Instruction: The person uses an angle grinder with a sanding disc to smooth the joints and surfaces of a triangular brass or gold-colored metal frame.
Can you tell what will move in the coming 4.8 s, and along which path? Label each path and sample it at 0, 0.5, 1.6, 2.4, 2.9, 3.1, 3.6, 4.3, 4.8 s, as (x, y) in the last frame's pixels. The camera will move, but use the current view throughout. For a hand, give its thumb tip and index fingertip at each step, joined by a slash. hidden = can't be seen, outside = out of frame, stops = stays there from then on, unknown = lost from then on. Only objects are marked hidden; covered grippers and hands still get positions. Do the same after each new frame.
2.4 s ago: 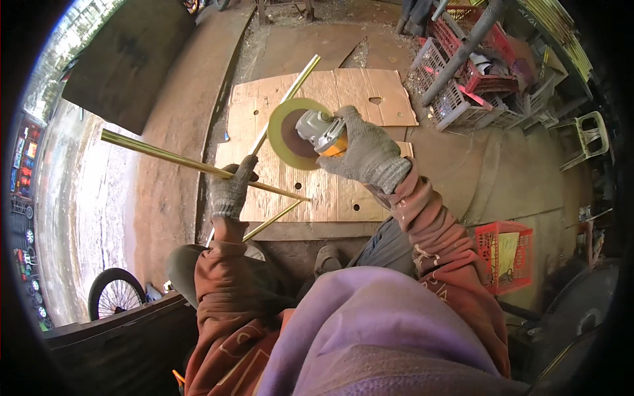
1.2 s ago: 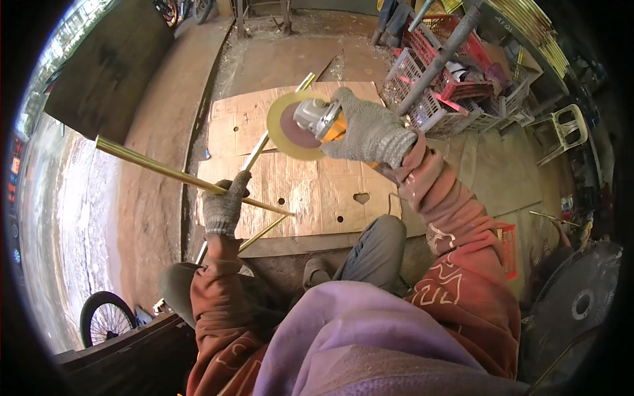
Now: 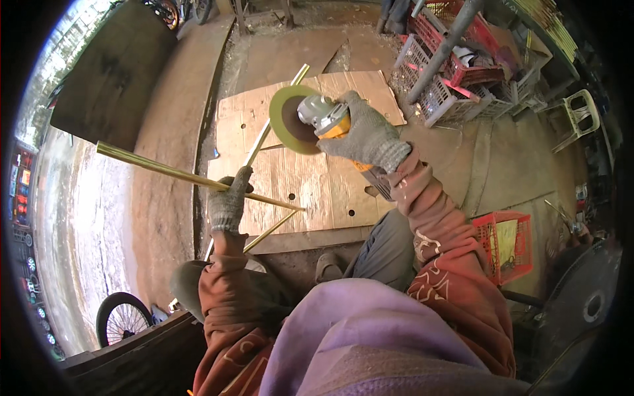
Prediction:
orange angle grinder with sanding disc: (330, 121) (322, 130) (317, 137) (303, 168) (314, 151) (314, 148) (303, 148) (335, 109) (348, 103)
right hand: (325, 143)/(342, 105) (311, 151)/(335, 120) (303, 151)/(326, 126) (296, 160)/(292, 152) (312, 134)/(303, 129) (305, 138)/(310, 127) (292, 172)/(314, 134) (331, 133)/(347, 92) (347, 132)/(361, 88)

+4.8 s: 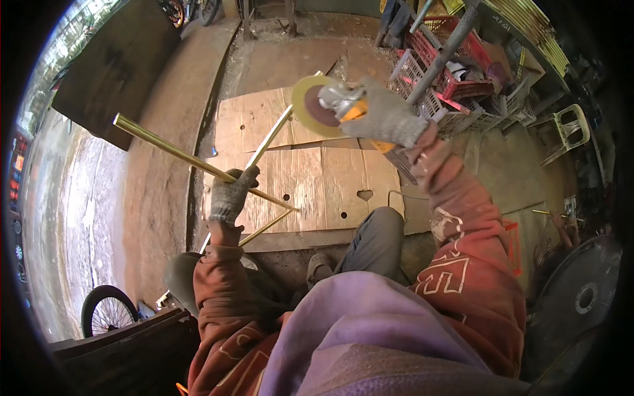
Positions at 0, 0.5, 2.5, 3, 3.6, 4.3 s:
triangular brass tube frame: (259, 193) (319, 188) (327, 205) stops
orange angle grinder with sanding disc: (348, 106) (476, 202) (429, 241) (443, 232) (425, 237) (419, 242)
left hand: (255, 168)/(251, 180) (319, 196)/(311, 200) (341, 232)/(331, 234) (344, 232)/(333, 231) stops
right hand: (346, 132)/(360, 94) (461, 219)/(481, 186) (420, 248)/(443, 228) (426, 245)/(448, 226) (409, 256)/(433, 228) (404, 259)/(425, 229)

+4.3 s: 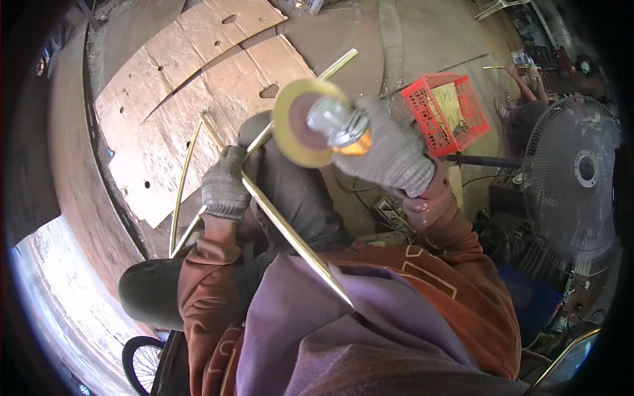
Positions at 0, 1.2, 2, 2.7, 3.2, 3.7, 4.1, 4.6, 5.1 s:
triangular brass tube frame: (219, 142) (132, 118) (173, 115) (197, 92) (188, 99) (198, 96) (200, 96) (200, 95) (163, 115)
orange angle grinder with sanding disc: (346, 132) (398, 120) (231, 74) (248, 59) (233, 57) (245, 18) (249, 16) (266, 6) (215, 73)
left hand: (251, 161)/(244, 157) (99, 108)/(126, 121) (145, 96)/(168, 108) (174, 76)/(188, 80) (172, 80)/(181, 82) (173, 83)/(183, 86) (174, 83)/(184, 86) (176, 82)/(187, 90) (183, 88)/(184, 86)
right hand: (334, 161)/(347, 111) (386, 129)/(404, 94) (229, 112)/(234, 33) (248, 87)/(255, 34) (232, 81)/(239, 32) (239, 45)/(253, 1) (243, 41)/outside (256, 33)/outside (220, 91)/(218, 46)

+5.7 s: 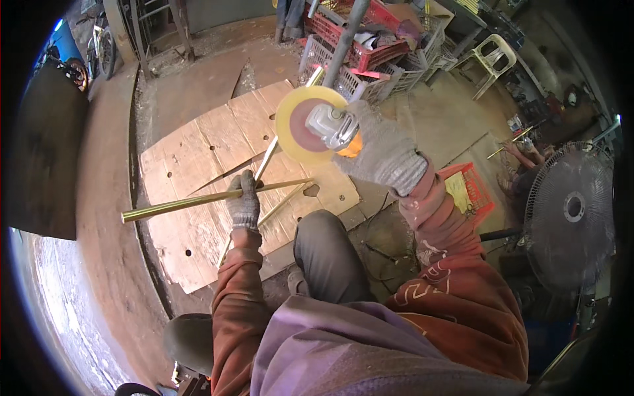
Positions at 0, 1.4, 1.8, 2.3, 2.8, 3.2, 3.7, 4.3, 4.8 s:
triangular brass tube frame: (267, 187) (259, 187) (253, 186) (251, 182) (259, 184) (256, 187) (239, 191) stops
orange angle grinder with sanding disc: (340, 132) (323, 149) (382, 160) (433, 214) (435, 227) (418, 225) (376, 231) stops
left hand: (247, 171)/(254, 183) (241, 171)/(248, 179) (234, 166)/(243, 178) (224, 142)/(237, 168) (238, 144)/(246, 168) (228, 146)/(239, 167) (208, 154)/(223, 174) (210, 156)/(223, 175) (214, 157)/(223, 178)
right hand: (339, 158)/(349, 113) (325, 171)/(331, 129) (381, 149)/(381, 132) (441, 210)/(430, 204) (450, 221)/(436, 215) (423, 211)/(405, 211) (374, 215)/(354, 227) stops

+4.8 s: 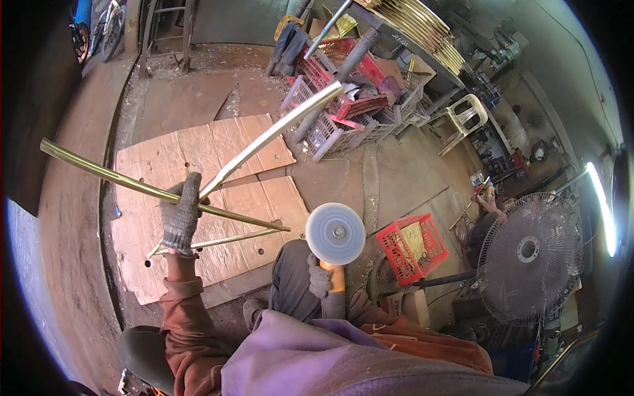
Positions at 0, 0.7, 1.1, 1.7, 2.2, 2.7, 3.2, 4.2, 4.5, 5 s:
triangular brass tube frame: (214, 211) (172, 195) (164, 185) (179, 198) (194, 211) (185, 204) (187, 197) stops
left hand: (198, 174)/(201, 196) (133, 174)/(159, 190) (120, 187)/(152, 187) (138, 180)/(158, 187) (147, 178)/(160, 183) (146, 178)/(164, 179) (142, 183)/(168, 171) (149, 181)/(189, 169) (147, 181)/(191, 167) (143, 181)/(186, 169)

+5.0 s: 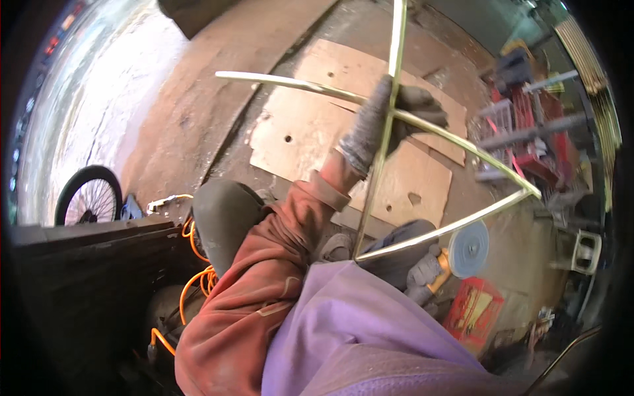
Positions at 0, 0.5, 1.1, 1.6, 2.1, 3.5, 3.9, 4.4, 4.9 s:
triangular brass tube frame: (412, 120) (383, 101) (385, 106) (371, 108) (351, 112) (367, 168) (388, 154) (398, 228) (406, 235)
orange angle grinder with sanding disc: hidden (439, 267) (439, 266) (441, 215) (405, 205) (479, 291) (496, 282) (495, 284) (489, 272)
left hand: (382, 74)/(425, 97) (344, 72)/(379, 81) (347, 75)/(378, 85) (337, 80)/(364, 90) (318, 84)/(333, 99) (357, 142)/(357, 156) (388, 126)/(381, 143) (423, 162)/(403, 168) (424, 155)/(395, 157)

